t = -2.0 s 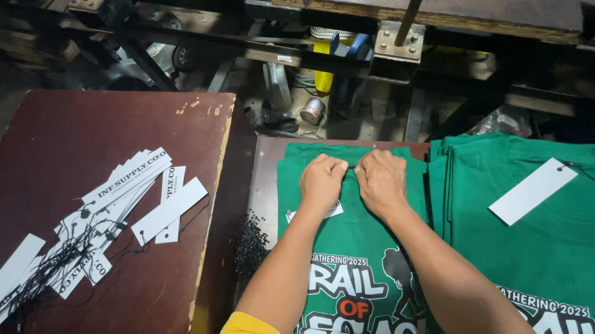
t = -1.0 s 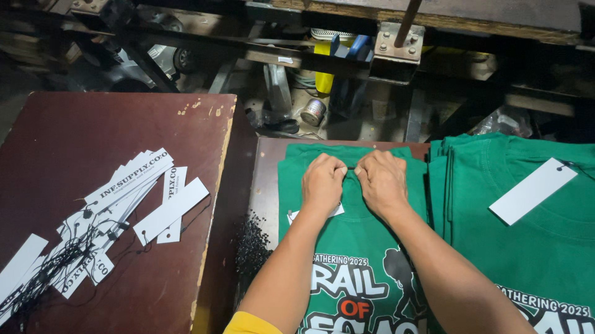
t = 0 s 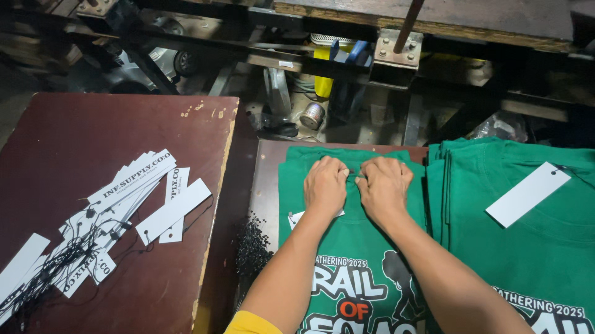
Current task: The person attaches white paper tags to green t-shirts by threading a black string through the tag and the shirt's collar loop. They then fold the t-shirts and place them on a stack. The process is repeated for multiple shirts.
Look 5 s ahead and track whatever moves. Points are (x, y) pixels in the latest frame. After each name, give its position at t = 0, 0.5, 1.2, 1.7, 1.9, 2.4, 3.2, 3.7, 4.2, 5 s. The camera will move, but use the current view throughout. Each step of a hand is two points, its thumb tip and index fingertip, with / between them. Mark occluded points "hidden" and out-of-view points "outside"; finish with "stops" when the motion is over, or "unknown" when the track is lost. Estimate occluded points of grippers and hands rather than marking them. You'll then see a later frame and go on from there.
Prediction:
left hand: (345, 171)/(342, 175) (339, 168)/(341, 168) (347, 171)/(345, 173) (349, 172)/(347, 172) (346, 172)/(344, 174) (347, 173)/(343, 176) (339, 167)/(343, 159) (347, 162)/(349, 161) (357, 160)/(358, 159) (374, 164)/(372, 161)
right hand: (362, 181)/(364, 177) (361, 181)/(363, 178) (359, 181)/(361, 178) (359, 181)/(360, 178) (359, 180)/(359, 178) (357, 172)/(358, 174) (374, 164)/(373, 167) (394, 175)/(391, 176) (399, 177)/(396, 180) (394, 179)/(393, 186)

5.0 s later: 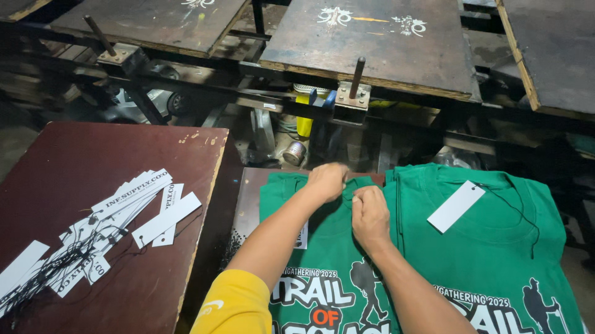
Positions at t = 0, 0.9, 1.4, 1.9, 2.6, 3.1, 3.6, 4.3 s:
green printed t-shirt: (330, 258) (327, 258) (327, 263) (321, 267) (321, 267) (321, 267) (321, 263) (321, 246)
white paper tag with black string: (301, 233) (297, 224) (301, 210) stops
left hand: (342, 186)/(341, 184) (296, 172)/(299, 177) (312, 206)/(306, 200) (295, 221)/(290, 216) outside/(355, 298) outside/(369, 307) (346, 297)/(354, 285) (315, 271)/(321, 257)
right hand: (357, 196)/(357, 202) (366, 189)/(368, 196) (385, 184)/(386, 195) (400, 187)/(402, 194) (378, 229)/(375, 232) (381, 233)/(374, 219) (389, 228)/(379, 217) (397, 242)/(396, 219)

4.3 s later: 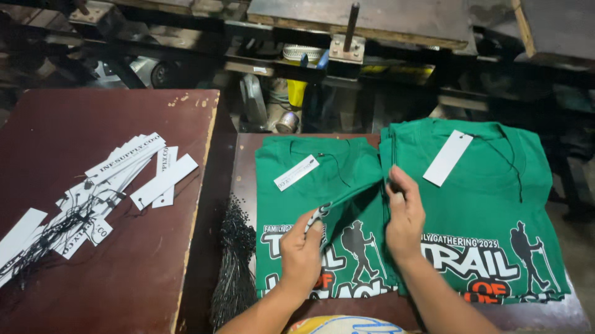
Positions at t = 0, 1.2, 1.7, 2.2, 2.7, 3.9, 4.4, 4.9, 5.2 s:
green printed t-shirt: (324, 199) (320, 215) (325, 211) (329, 208) (348, 197) (499, 206) (470, 199) (459, 212) (459, 212)
white paper tag with black string: (297, 173) (296, 174) (294, 172) (294, 169) (313, 158) (428, 143) (437, 147) stops
left hand: (317, 225)/(323, 212) (332, 285)/(344, 248) (304, 285)/(319, 247) (298, 270)/(311, 252) (323, 246)/(333, 235) (469, 205)/(463, 172) (363, 234)/(342, 201) (346, 231)/(331, 202) (335, 239)/(325, 208)
right hand: (397, 192)/(395, 172) (345, 189)/(361, 150) (358, 181)/(363, 150) (362, 175)/(362, 143) (383, 159)/(383, 125) (552, 175)/(567, 137) (467, 171)/(478, 140) (341, 188)/(337, 171) (334, 200)/(331, 181)

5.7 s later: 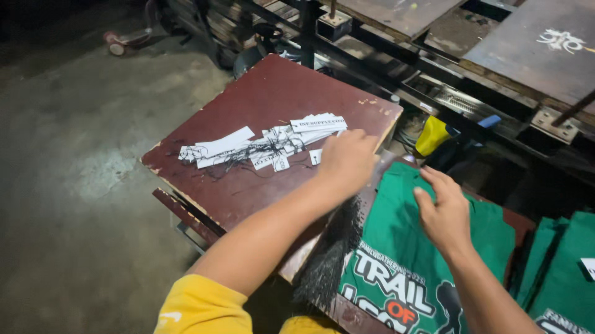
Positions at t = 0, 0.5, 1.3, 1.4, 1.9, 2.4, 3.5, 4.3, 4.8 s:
white paper tag with black string: (318, 124) (324, 122) (317, 117) (316, 114) (326, 98) (328, 86) (365, 126) (356, 131) (356, 119)
left hand: (376, 158)/(371, 148) (308, 134)/(303, 123) (286, 96)/(286, 94) (291, 104)/(297, 101) (305, 108)/(307, 108) (305, 108)/(308, 102) (339, 118)/(343, 117) (325, 133)/(331, 134) (332, 118)/(337, 120)
right hand: (418, 191)/(419, 172) (345, 133)/(345, 121) (326, 128)/(324, 111) (325, 125)/(324, 108) (331, 111)/(331, 96) (334, 103)/(332, 87) (370, 145)/(374, 122) (364, 152)/(368, 130) (365, 139)/(368, 117)

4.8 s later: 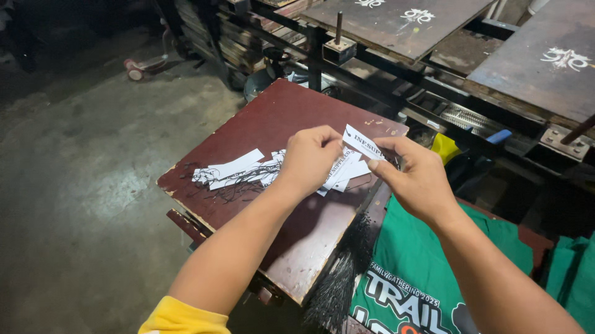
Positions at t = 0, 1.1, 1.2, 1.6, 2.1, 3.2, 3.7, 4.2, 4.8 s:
white paper tag with black string: (363, 145) (458, 205) (463, 221) (443, 262) (438, 269) (438, 281) stops
left hand: (340, 145)/(345, 146) (439, 196)/(436, 203) (441, 212)/(441, 219) (422, 245)/(425, 243) (425, 250)/(429, 247) (430, 248)/(424, 250) (442, 249)/(439, 248) (444, 216)/(447, 212) (460, 223)/(460, 213)
right hand: (372, 164)/(374, 143) (460, 225)/(466, 206) (465, 241)/(474, 224) (446, 281)/(456, 263) (447, 283)/(448, 272) (457, 275)/(455, 268) (448, 247)/(444, 243) (466, 218)/(463, 214) (462, 213)/(459, 214)

